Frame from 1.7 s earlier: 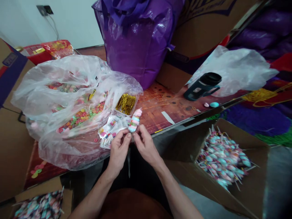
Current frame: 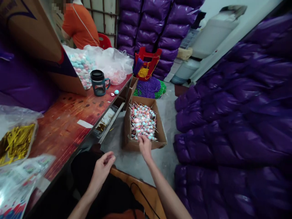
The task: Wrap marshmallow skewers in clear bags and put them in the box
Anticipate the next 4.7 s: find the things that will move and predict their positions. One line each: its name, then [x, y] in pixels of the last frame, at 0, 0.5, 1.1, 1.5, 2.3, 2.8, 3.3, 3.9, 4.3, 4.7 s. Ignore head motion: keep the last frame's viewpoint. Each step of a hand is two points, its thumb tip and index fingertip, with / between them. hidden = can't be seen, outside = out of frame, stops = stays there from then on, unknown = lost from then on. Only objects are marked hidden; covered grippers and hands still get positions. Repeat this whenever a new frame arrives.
pile of wrapped marshmallow skewers: [143, 121] [143, 121] [143, 121] [144, 124] [144, 123] [142, 124] [141, 127] [144, 127] [142, 128] [142, 129]
left hand: [117, 157]/[114, 152] [137, 142]/[137, 138] [134, 142]/[131, 140] [135, 141]/[133, 140] [131, 124]/[128, 120] stops
right hand: [136, 137]/[135, 141] [133, 126]/[144, 124] [134, 128]/[137, 124] [135, 110]/[137, 104] [129, 118]/[129, 113] [142, 110]/[144, 108] [144, 115]/[150, 114] [130, 111]/[132, 108] [140, 107]/[143, 106] [138, 110]/[141, 108]

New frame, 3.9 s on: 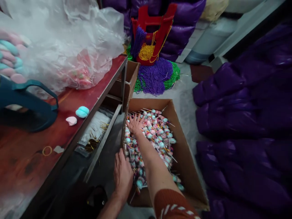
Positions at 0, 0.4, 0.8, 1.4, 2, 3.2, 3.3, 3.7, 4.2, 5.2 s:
pile of wrapped marshmallow skewers: [151, 146] [148, 150] [147, 149] [147, 149] [148, 144] [148, 153] [148, 153] [147, 152] [148, 148] [148, 145]
right hand: [126, 121]/[129, 115] [142, 115]/[146, 111] [140, 117]/[143, 113] [155, 126]/[159, 123] [129, 147]/[129, 136] [137, 179]/[143, 180] [140, 188]/[145, 183] [155, 152]/[151, 158] [127, 157]/[127, 144] [123, 130]/[124, 122]

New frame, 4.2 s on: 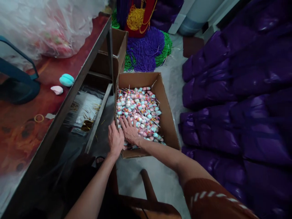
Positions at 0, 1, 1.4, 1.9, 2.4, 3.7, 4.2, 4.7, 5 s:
right hand: [121, 128]/[120, 118] [116, 107]/[116, 100] [132, 103]/[136, 95] [120, 95]/[121, 93] [121, 99]/[124, 97] [143, 106]/[148, 100] [148, 108]/[153, 104] [144, 122]/[150, 113] [141, 126]/[146, 118]

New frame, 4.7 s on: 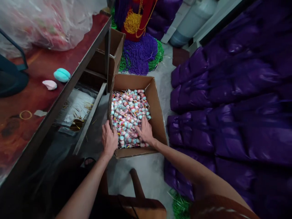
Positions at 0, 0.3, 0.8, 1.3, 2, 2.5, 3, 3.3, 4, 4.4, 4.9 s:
left hand: [114, 128]/[110, 120] [114, 128]/[111, 120] [114, 128]/[110, 120] [114, 128]/[110, 121] [113, 128]/[110, 121] [115, 128]/[111, 121] [114, 128]/[110, 120] [114, 128]/[110, 120] [55, 192]/[61, 183] outside unknown
right hand: [137, 123]/[143, 115] [134, 127]/[138, 119] [135, 141]/[135, 141] [128, 139]/[127, 139] [123, 134]/[123, 122] [133, 114]/[136, 106] [115, 121]/[114, 112] [115, 122]/[115, 113] [126, 137]/[127, 134] [50, 213]/[47, 216] unknown

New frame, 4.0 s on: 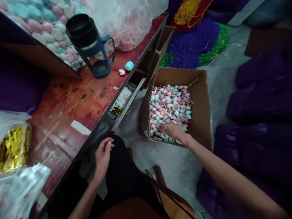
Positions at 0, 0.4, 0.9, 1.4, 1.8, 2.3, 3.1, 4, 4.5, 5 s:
clear tray of gold twist ties: [15, 148] [15, 148] [15, 148] [15, 148] [15, 148] [15, 148] [27, 167] [117, 113] hidden hidden
stack of clear printed wrapper bags: [22, 192] [22, 192] [29, 191] [38, 188] [38, 189] [38, 189] [39, 189] hidden hidden [23, 207]
pile of wrapped marshmallow skewers: [170, 113] [164, 116] stops
left hand: [111, 140]/[112, 138] [94, 173]/[99, 173] outside [15, 211]/[6, 205] [22, 213]/[9, 207] [24, 212]/[16, 202] [18, 216]/[12, 205] unknown
right hand: [160, 127]/[161, 125] [114, 143]/[112, 145] [32, 183]/[40, 171] [26, 198]/[22, 185] [24, 204]/[18, 188] [16, 203]/[18, 185] [35, 175]/[42, 175] [116, 118]/[119, 116] unknown

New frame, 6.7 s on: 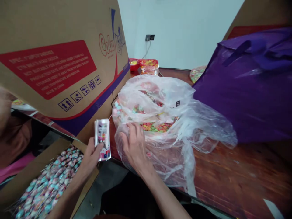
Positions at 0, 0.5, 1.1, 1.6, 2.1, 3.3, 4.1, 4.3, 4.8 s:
stack of clear printed wrapper bags: [103, 139] [109, 132] [117, 123] hidden hidden hidden hidden hidden hidden
large translucent plastic bag: [160, 125] [163, 119] [163, 120] [161, 121] [155, 124] [151, 122] [160, 122] stops
left hand: [105, 141]/[103, 141] [107, 135]/[106, 133] [116, 123]/[115, 121] [112, 128]/[111, 121] [144, 129]/[150, 128] [138, 88]/[134, 84] [102, 129]/[106, 126] [102, 143]/[104, 136] [102, 137]/[105, 137]
right hand: [121, 131]/[122, 124] [122, 115]/[121, 116] [121, 111]/[122, 114] [118, 123]/[118, 125] [120, 146]/[115, 142] [138, 100]/[144, 81] [116, 117]/[112, 115] [108, 128]/[105, 126] [107, 125]/[105, 126]

